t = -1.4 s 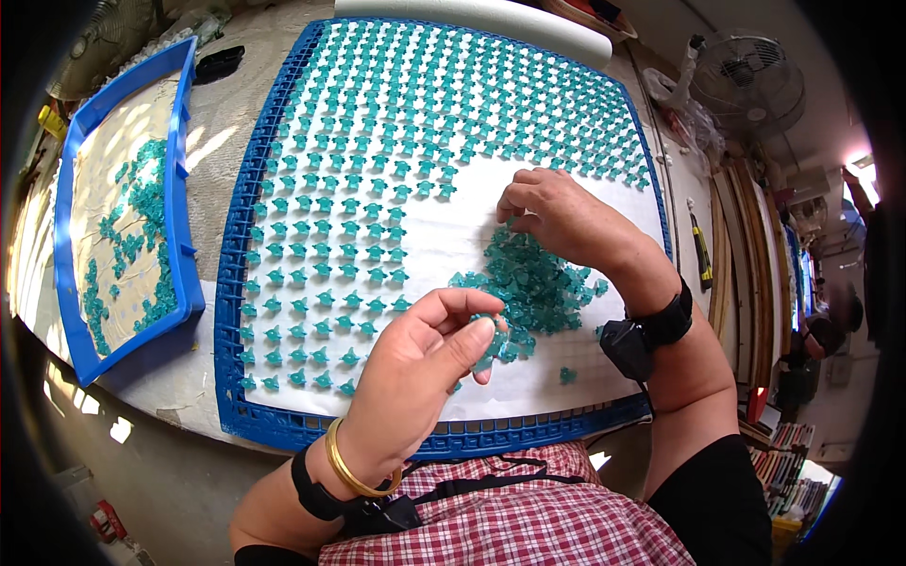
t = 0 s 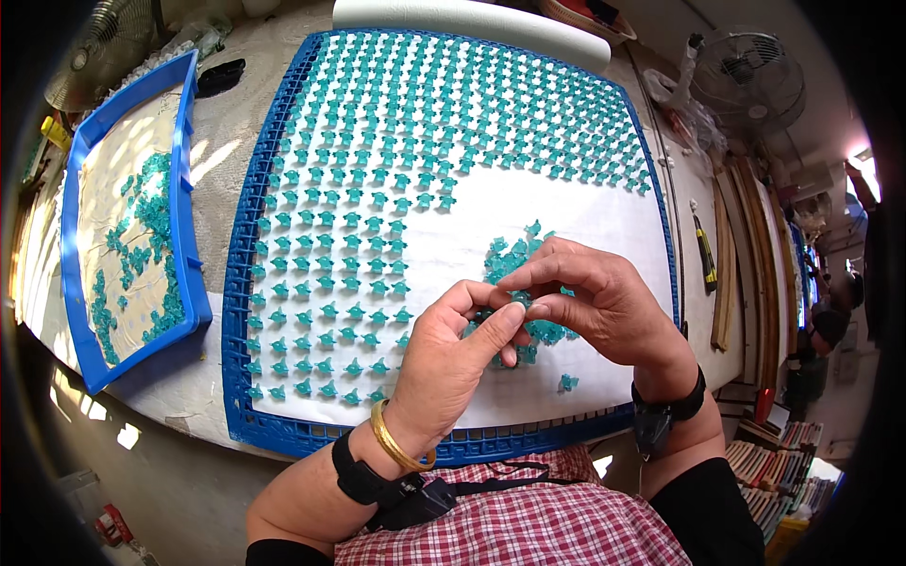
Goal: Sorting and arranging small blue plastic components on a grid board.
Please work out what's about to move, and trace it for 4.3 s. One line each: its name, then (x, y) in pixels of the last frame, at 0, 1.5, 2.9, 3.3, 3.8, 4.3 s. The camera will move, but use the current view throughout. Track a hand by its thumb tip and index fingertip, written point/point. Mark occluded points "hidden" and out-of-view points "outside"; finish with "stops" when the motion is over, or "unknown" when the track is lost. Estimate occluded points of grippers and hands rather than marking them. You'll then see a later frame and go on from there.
handful of teal plastic pieces: (495, 328) (494, 319) hidden (476, 330) stops
small teal plastic piece: (520, 299) (468, 165) stops
small teal plastic piece: hidden hidden (491, 282) (497, 293) (479, 202) (470, 199)
left hand: (510, 308)/(515, 299) (488, 294)/(503, 283) (472, 294)/(470, 276) (469, 283)/(481, 277) (488, 307)/(501, 277) (480, 285)/(492, 269)
right hand: (525, 314)/(506, 285) (478, 169)/(477, 158) (493, 300)/(487, 272) (502, 306)/(494, 279) (486, 206)/(487, 194) (480, 206)/(478, 190)

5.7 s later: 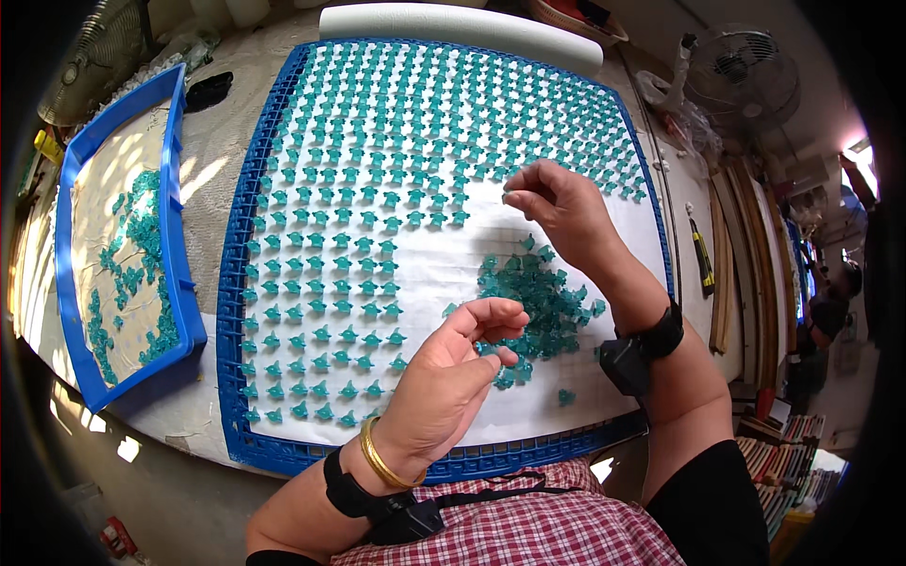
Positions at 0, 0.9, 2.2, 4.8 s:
small teal plastic piece: (507, 195) (481, 181) hidden hidden
small teal plastic piece: hidden (494, 313) (525, 218) hidden
left hand: (505, 351)/(514, 305) (486, 315)/(502, 293) (494, 319)/(482, 305) (553, 392)/(555, 374)
right hand: (506, 199)/(510, 194) (485, 185)/(492, 183) (524, 232)/(523, 219) (555, 258)/(541, 246)

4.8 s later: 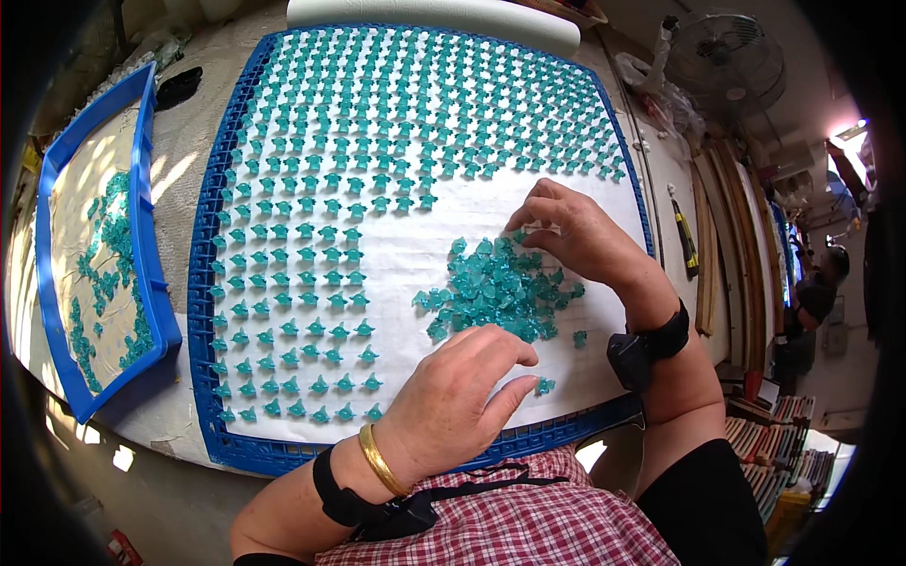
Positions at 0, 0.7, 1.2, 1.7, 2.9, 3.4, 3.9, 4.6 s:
small teal plastic piece: (517, 235) (519, 192) (506, 169) hidden hidden hidden hidden hidden
small teal plastic piece: hidden hidden hidden hidden (492, 218) (465, 189) (449, 183) (447, 186)
right hand: (529, 240)/(513, 228) (522, 198)/(522, 188) (509, 174)/(510, 168) (477, 239)/(466, 224) (504, 221)/(492, 213) (472, 192)/(476, 185) (454, 188)/(460, 182) (493, 243)/(479, 236)

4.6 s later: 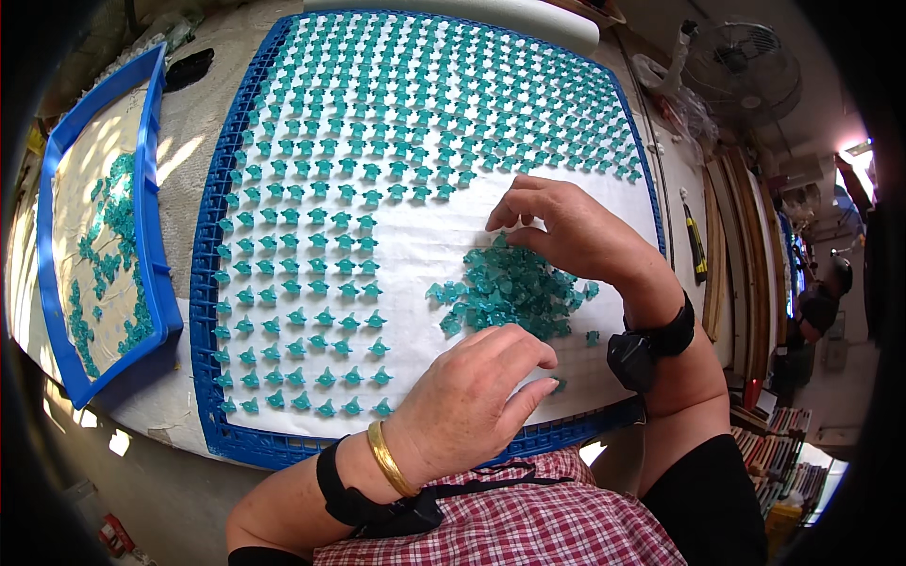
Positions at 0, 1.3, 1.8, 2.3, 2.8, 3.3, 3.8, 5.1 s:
small teal plastic piece: (500, 239) (497, 210) (479, 195) (465, 193) stops
small teal plastic piece: hidden hidden hidden hidden hidden (479, 246) (512, 209) (488, 177)
right hand: (510, 238)/(496, 230) (510, 210)/(502, 202) (486, 200)/(485, 190) (473, 199)/(470, 190) (486, 259)/(471, 245) (496, 250)/(496, 240) (521, 210)/(520, 202) (494, 183)/(498, 177)

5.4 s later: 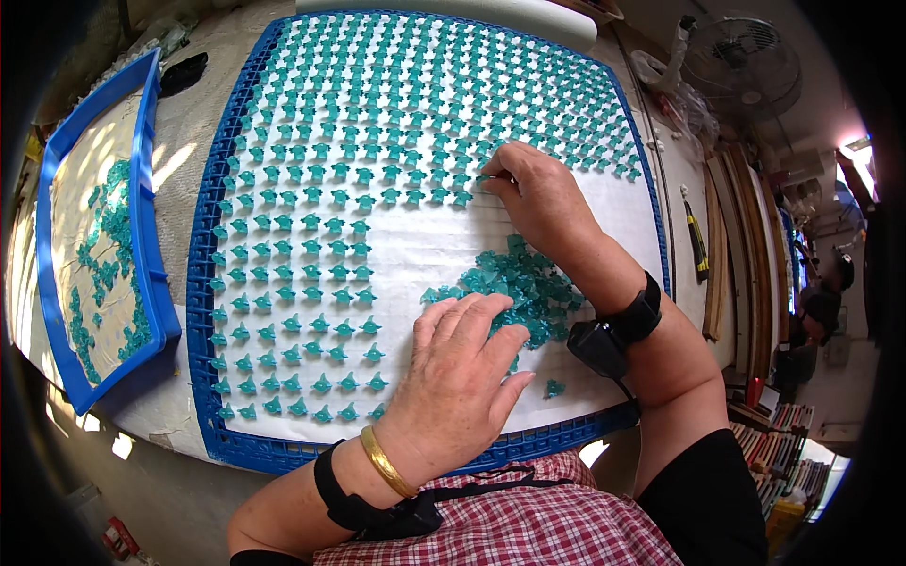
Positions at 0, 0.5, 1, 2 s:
small teal plastic piece: hidden (516, 243) (527, 222) (491, 197)
right hand: (491, 183)/(494, 177) (531, 244)/(511, 236) (536, 223)/(533, 212) (497, 203)/(497, 192)

